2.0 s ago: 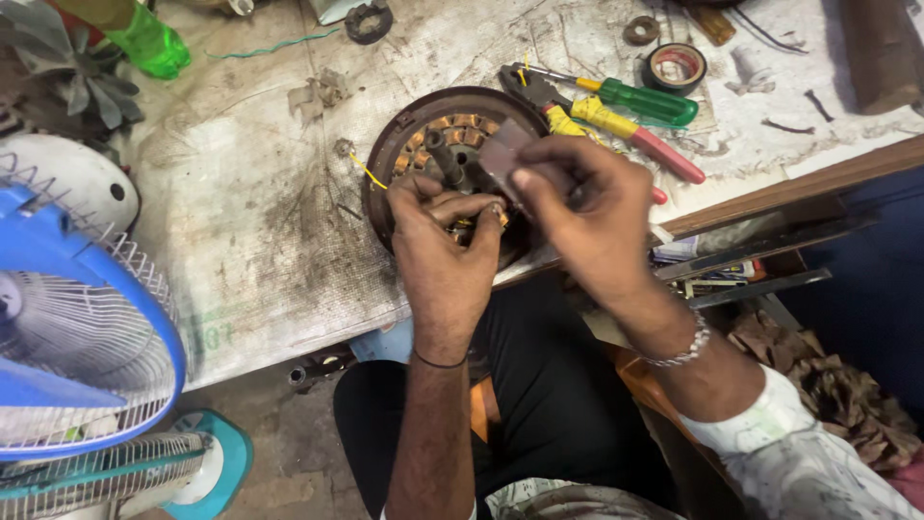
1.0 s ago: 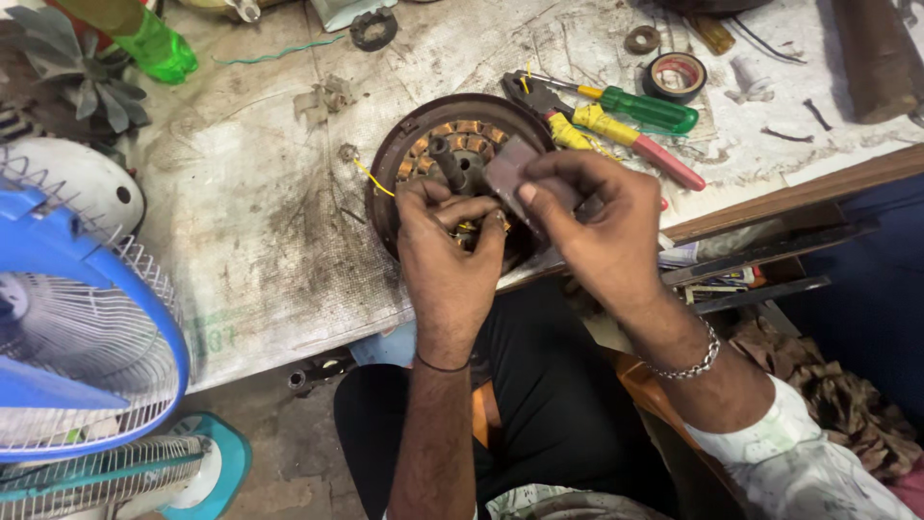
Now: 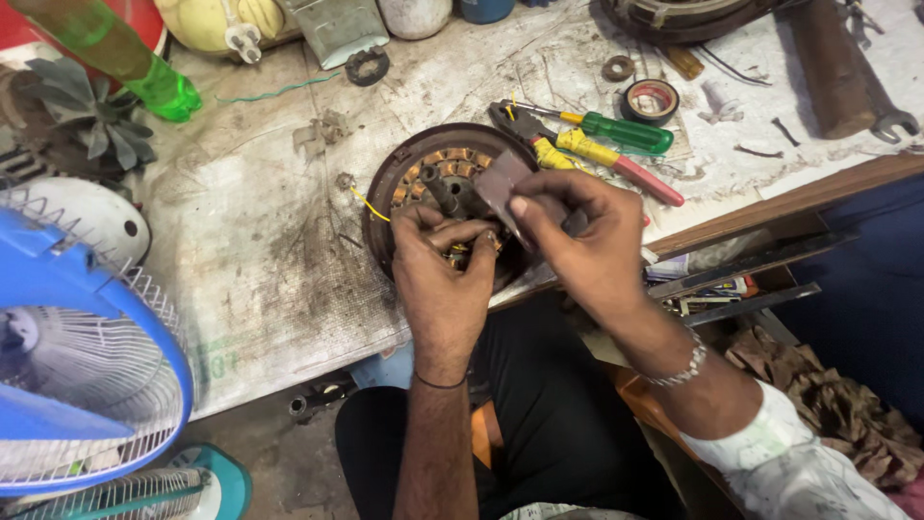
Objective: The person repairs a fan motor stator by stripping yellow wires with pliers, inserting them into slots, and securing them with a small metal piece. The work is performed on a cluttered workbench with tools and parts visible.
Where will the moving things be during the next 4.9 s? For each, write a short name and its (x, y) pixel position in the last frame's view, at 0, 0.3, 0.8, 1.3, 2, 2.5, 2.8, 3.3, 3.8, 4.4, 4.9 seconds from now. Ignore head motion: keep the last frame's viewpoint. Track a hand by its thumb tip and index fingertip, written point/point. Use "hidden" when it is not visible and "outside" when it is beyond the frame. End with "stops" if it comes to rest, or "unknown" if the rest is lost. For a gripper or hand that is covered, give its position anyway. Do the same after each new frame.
brown sandpaper piece: (510, 189) (502, 187) (505, 204) (693, 74) (701, 92) stops
pliers with red and yellow handles: (562, 149) (562, 149) (562, 149) (562, 149) (562, 149) (562, 149) (562, 149) (562, 149) (559, 147) (580, 102) (584, 116)
short yellow wire piece: hidden hidden hidden hidden hidden hidden hidden hidden (505, 230) (452, 221) (447, 207)
left hand: (486, 235)/(440, 217) (485, 232)/(440, 216) (485, 235)/(439, 217) (487, 230)/(443, 214) (494, 228)/(448, 204) (477, 234)/(441, 203) (446, 246)/(409, 217) (541, 263)/(539, 219) (504, 251)/(496, 227) (455, 238)/(446, 221) (452, 222)/(439, 203)
right hand: (519, 204)/(522, 189) (508, 202)/(511, 189) (509, 212)/(512, 200) (691, 91)/(702, 71) (610, 173)/(617, 162) (601, 173)/(613, 175) (588, 176)/(616, 172) (663, 176)/(672, 160) (583, 185)/(600, 156) (606, 126)/(592, 119) (610, 160)/(592, 147)

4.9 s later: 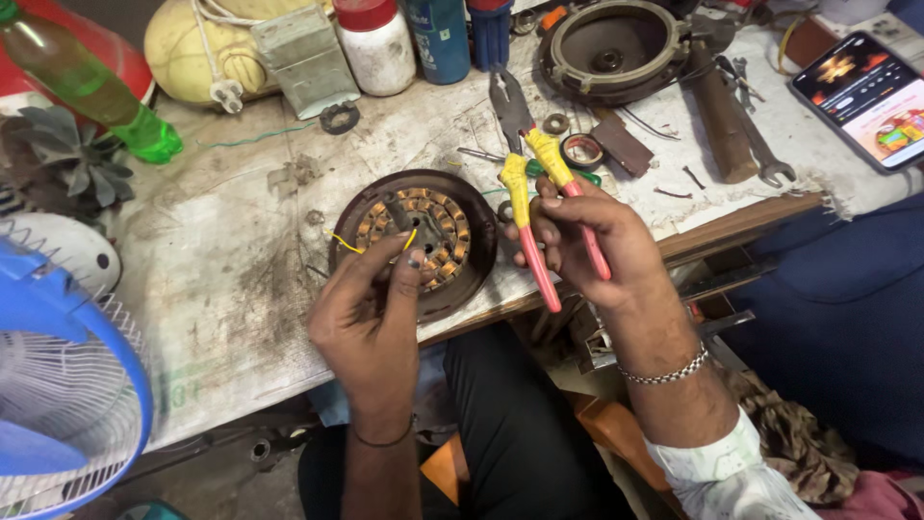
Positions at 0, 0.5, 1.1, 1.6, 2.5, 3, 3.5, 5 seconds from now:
pliers with red and yellow handles: (530, 163) (512, 198) (505, 240) (508, 241) (509, 244) (474, 272) (483, 273) (525, 194)
short yellow wire piece: (409, 241) (403, 211) (391, 236) (442, 221) (444, 229) (413, 307) (418, 304) (459, 299)
left hand: (412, 255)/(401, 237) (404, 225)/(402, 201) (429, 212)/(420, 210) (421, 245)/(419, 231) (429, 261)/(430, 262) (388, 261)/(401, 287) (397, 261)/(414, 273) (455, 307)/(466, 329)
right hand: (555, 201)/(540, 190) (537, 260)/(517, 222) (523, 304)/(512, 257) (537, 285)/(528, 250) (545, 271)/(529, 248) (510, 330)/(495, 309) (538, 311)/(499, 301) (509, 302)/(482, 240)

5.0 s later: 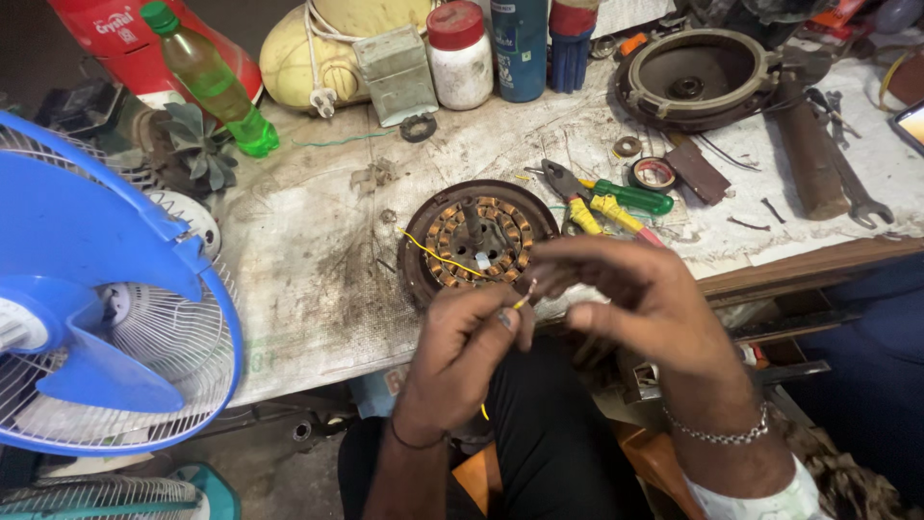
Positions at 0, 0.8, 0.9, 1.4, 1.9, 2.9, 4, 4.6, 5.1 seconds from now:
short yellow wire piece: (517, 306) (553, 333) (550, 330) (546, 326) (533, 316) (526, 306) (528, 301) (530, 298) (520, 312)
left hand: (513, 313)/(521, 337) (545, 341)/(551, 371) (547, 338)/(551, 371) (541, 337)/(551, 363) (530, 327)/(550, 344) (523, 317)/(540, 302) (530, 314)/(532, 295) (530, 319)/(529, 291) (541, 308)/(532, 295)
right hand: (566, 315)/(544, 252) (575, 307)/(555, 313) (581, 297)/(556, 310) (567, 323)/(553, 311) (562, 319)/(558, 277) (547, 308)/(550, 265) (549, 296)/(576, 244) (590, 243)/(636, 209) (560, 276)/(592, 221)

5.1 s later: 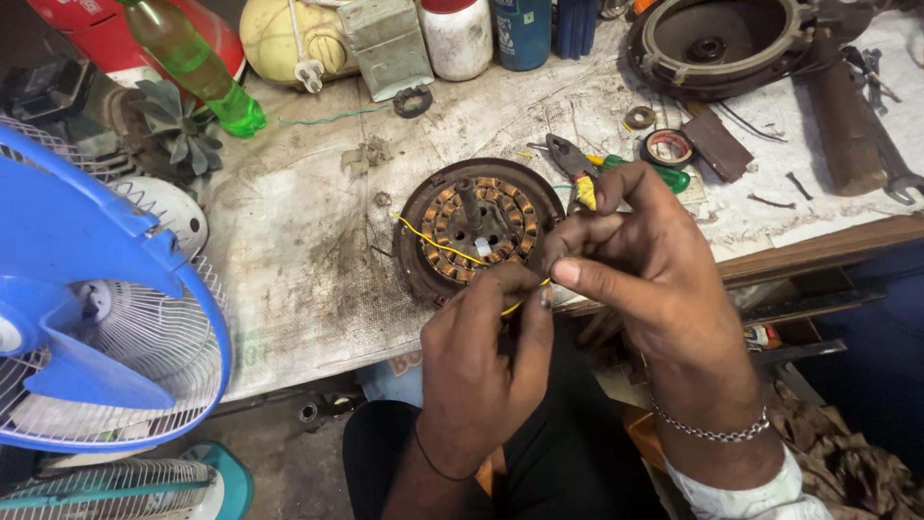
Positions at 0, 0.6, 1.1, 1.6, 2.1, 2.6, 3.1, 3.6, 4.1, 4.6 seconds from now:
short yellow wire piece: (523, 300) (544, 285) (536, 287) (541, 285) (521, 288) (446, 283) (495, 246) (505, 254) (491, 258) (489, 261)
left hand: (545, 297)/(535, 283) (537, 290)/(538, 297) (526, 290)/(532, 298) (542, 298)/(534, 288) (527, 301)/(518, 290) (467, 267)/(462, 254) (493, 256)/(487, 238) (502, 262)/(500, 248) (504, 260)/(501, 250) (512, 259)/(504, 251)
right hand: (566, 262)/(600, 201) (584, 247)/(616, 185) (565, 296)/(603, 219) (559, 277)/(607, 220) (559, 275)/(551, 257) (541, 247)/(532, 215) (528, 260)/(520, 236) (520, 251)/(523, 230) (516, 246)/(529, 233) (517, 244)/(524, 228)

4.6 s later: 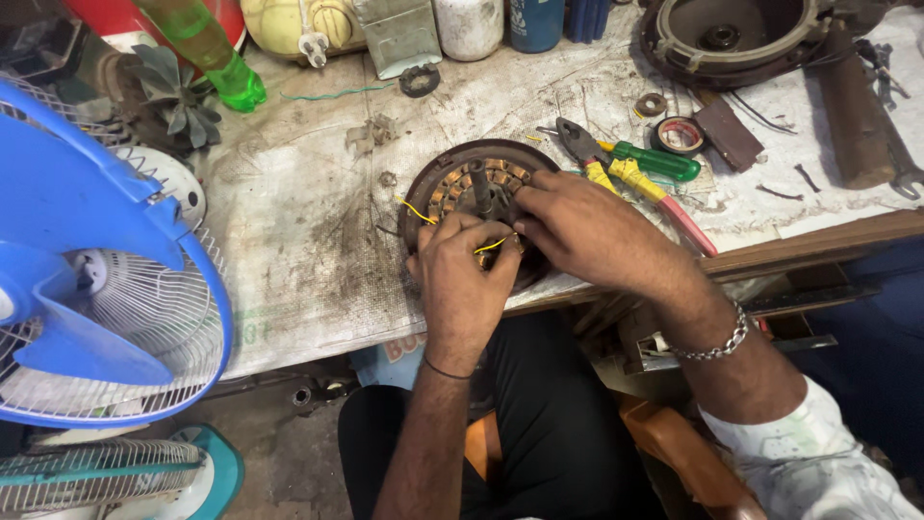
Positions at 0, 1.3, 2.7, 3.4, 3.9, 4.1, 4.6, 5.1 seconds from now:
right hand: (520, 230)/(527, 214) (535, 241)/(527, 220) (551, 252)/(546, 225) (554, 233)/(524, 224) (532, 241)/(537, 219) (526, 235)/(541, 218) (546, 230)/(530, 194) (562, 239)/(527, 224)

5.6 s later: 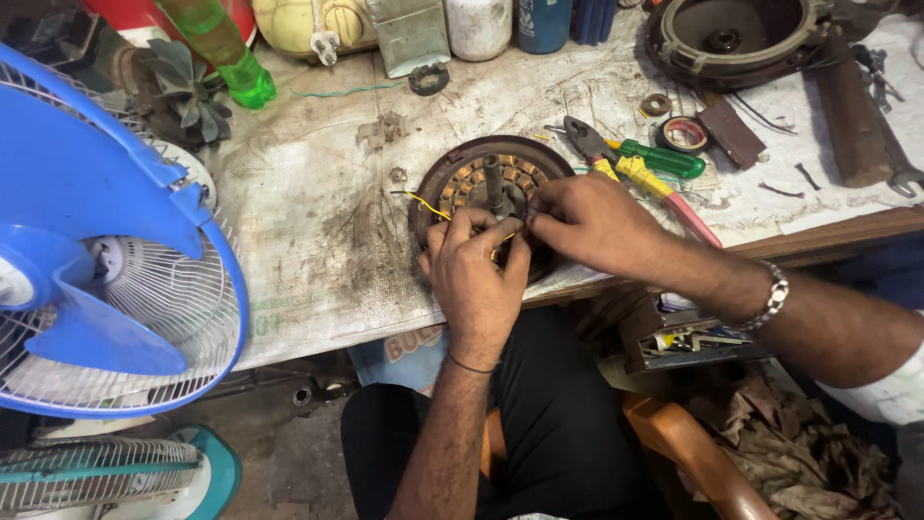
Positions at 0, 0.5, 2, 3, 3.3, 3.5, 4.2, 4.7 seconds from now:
right hand: (537, 226)/(541, 211) (561, 232)/(537, 221) (549, 219)/(538, 195) (564, 232)/(544, 211) (554, 239)/(535, 217) (532, 229)/(543, 217) (555, 240)/(528, 220) (551, 214)/(542, 191)

